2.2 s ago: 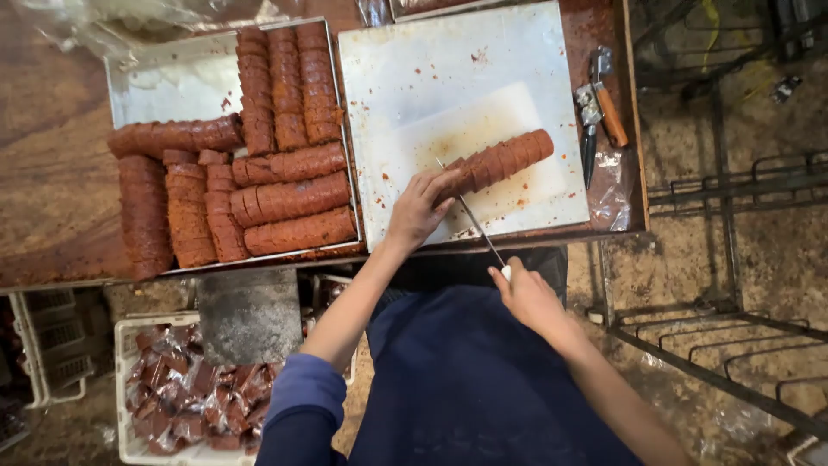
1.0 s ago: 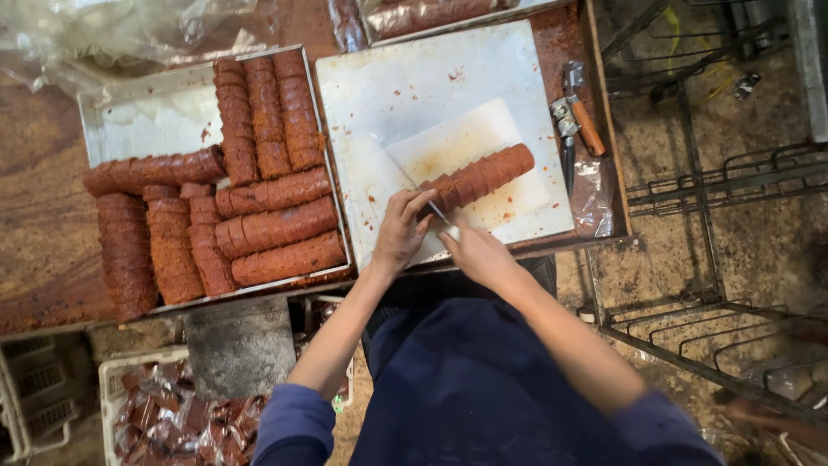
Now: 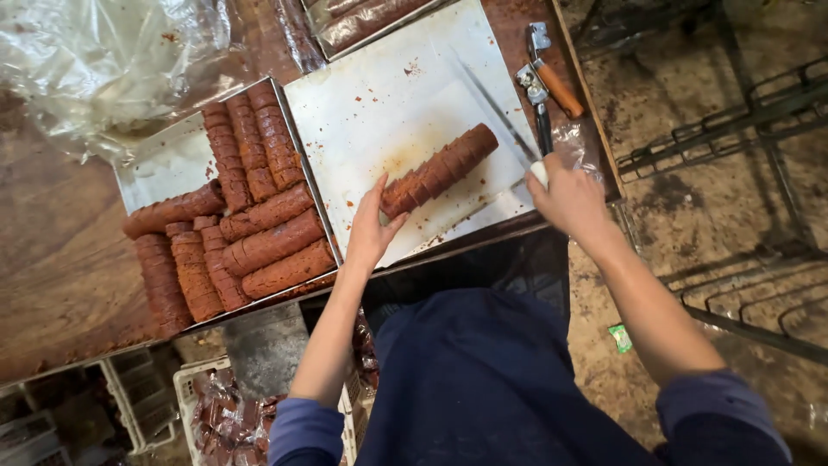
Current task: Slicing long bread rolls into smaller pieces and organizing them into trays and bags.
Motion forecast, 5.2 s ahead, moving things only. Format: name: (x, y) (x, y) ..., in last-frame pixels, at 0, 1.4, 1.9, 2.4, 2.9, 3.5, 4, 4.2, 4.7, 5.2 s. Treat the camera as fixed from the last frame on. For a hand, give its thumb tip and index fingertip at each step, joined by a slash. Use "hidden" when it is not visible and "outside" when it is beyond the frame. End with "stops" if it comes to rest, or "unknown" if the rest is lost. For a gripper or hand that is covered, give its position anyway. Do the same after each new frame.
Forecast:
white-handled kitchen knife: (507, 127) (491, 113) stops
reddish-brown bread roll: (439, 171) (160, 171) (161, 186) stops
reddish-brown bread roll: (300, 35) (300, 35) (300, 35) (294, 4) (427, 86) (463, 181) (451, 152) (454, 154) (451, 161) (428, 203)
clear plastic wrapper: (300, 35) (300, 35) (300, 35) (294, 4) (427, 81) (458, 181) outside (230, 26) (120, 67) hidden
left hand: (409, 218)/(385, 174) (127, 202)/(115, 159) (182, 132)/(183, 112) (314, 23)/outside (437, 125)/(416, 68) (423, 171)/(425, 102) (238, 10)/outside unknown
right hand: (527, 179)/(545, 174) (202, 171)/(182, 146) (299, 162)/(286, 152) (498, 186)/(497, 174) (430, 84)/(405, 72) (464, 163)/(444, 167) (467, 176)/(442, 168) (453, 178)/(434, 161) (447, 191)/(429, 167) (431, 224)/(424, 198)

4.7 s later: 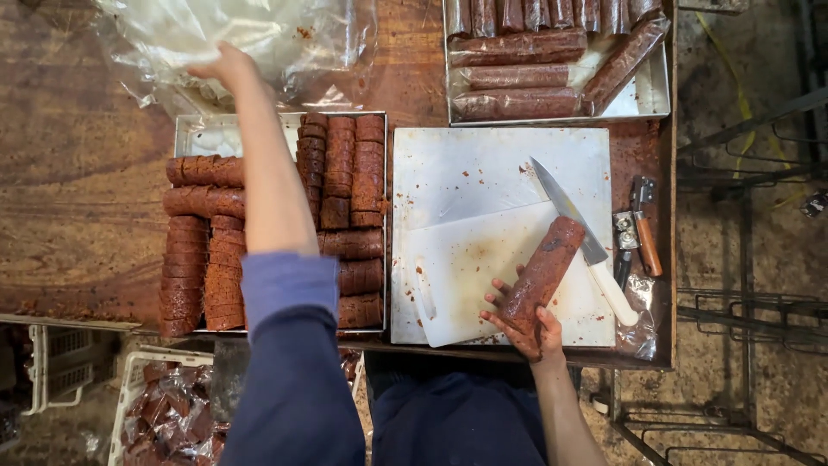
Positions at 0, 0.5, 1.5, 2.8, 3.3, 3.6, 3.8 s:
white-handled kitchen knife: (586, 242) (586, 242) (588, 278) (556, 316) (568, 330) (555, 324) (553, 315)
reddish-brown bread roll: (541, 274) (503, 306) (498, 290) stops
left hand: (222, 48)/(181, 69) (477, 320)/(536, 281) (532, 293)/(547, 250) (527, 284)/(545, 264) (524, 295)/(542, 278) stops
right hand: (539, 311)/(519, 273) (511, 335)/(506, 301) (589, 336)/(593, 316) (559, 360)/(569, 353) (577, 382)/(584, 372) (570, 380)/(576, 372) (565, 368)/(572, 358)

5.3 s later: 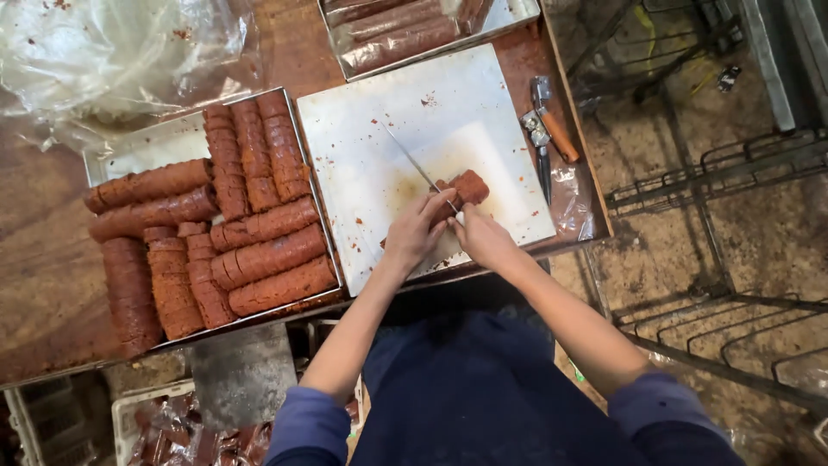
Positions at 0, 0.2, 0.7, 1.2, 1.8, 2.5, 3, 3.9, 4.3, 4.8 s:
white-handled kitchen knife: (433, 186) (466, 231) (480, 238) (466, 235) (475, 259) (465, 246) (425, 202) (456, 251) (418, 211) (463, 267)
left hand: (444, 223)/(452, 190) (448, 220)/(445, 192) (437, 231)/(440, 198) (437, 232)/(439, 198) (435, 227)/(432, 197) (433, 231)/(436, 204) (434, 229)/(440, 205) (429, 239)/(427, 216) (427, 238)/(430, 215) (429, 243)/(420, 215)
right hand: (451, 222)/(463, 218) (481, 268)/(493, 265) (499, 287)/(510, 282) (487, 281)/(501, 277) (494, 303)/(508, 303) (493, 296)/(502, 292) (446, 248)/(459, 242) (483, 299)/(497, 297) (442, 259)/(455, 249) (485, 311)/(501, 308)

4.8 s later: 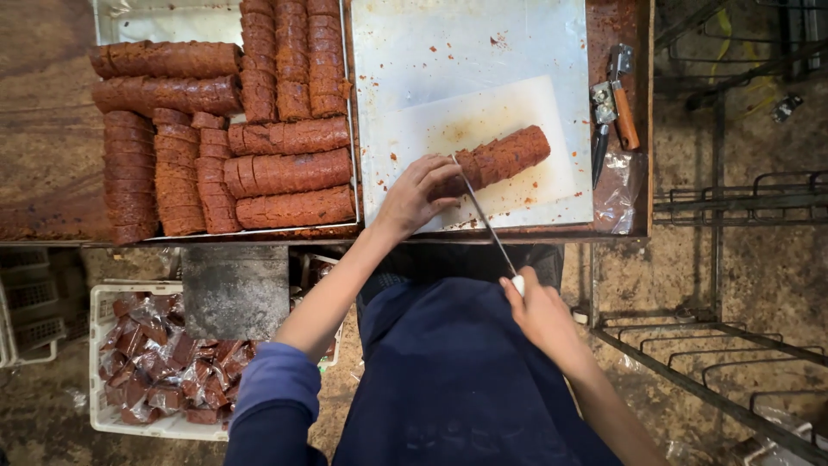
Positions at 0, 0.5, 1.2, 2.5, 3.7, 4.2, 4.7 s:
white-handled kitchen knife: (490, 232) (475, 211) (467, 217) (434, 178) (555, 127) (552, 110) (552, 110)
reddish-brown bread roll: (485, 164) (488, 165) (490, 170) (485, 168) (484, 160) (465, 161) (191, 11)
left hand: (461, 199)/(461, 166) (455, 202)/(459, 175) (450, 200)/(453, 175) (434, 203)/(433, 175) (445, 200)/(436, 158) (429, 185)/(413, 142) (117, 35)/outside
right hand: (504, 281)/(517, 282) (493, 267)/(508, 271) (480, 262)/(494, 263) (447, 225)/(462, 223) (571, 180)/(587, 159) (484, 173)/(488, 116) (203, 9)/outside

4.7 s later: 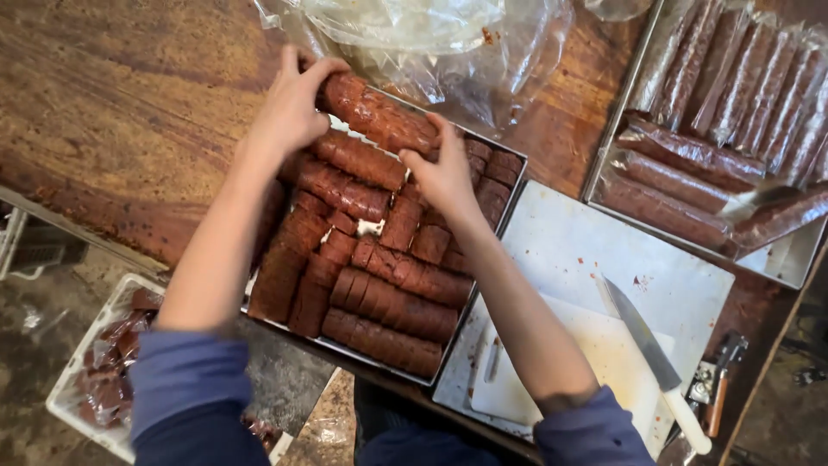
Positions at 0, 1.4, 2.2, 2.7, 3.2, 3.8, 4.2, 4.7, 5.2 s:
reddish-brown bread roll: (379, 116) (355, 110) stops
left hand: (312, 130)/(347, 73) (210, 205)/(200, 189) (177, 191)/(180, 229) (180, 271)/(154, 262) (295, 325)/(264, 319) (312, 314)/(278, 307) (308, 300)/(287, 304) (339, 298)/(338, 294) (345, 298)/(349, 279)
right hand: (407, 156)/(431, 119) (463, 419)/(461, 376) (434, 406)/(443, 362) (530, 433)/(519, 397) (560, 448)/(550, 417) (537, 447)/(533, 422) (538, 447)/(532, 423) (541, 445)/(532, 422) (544, 454)/(533, 432)

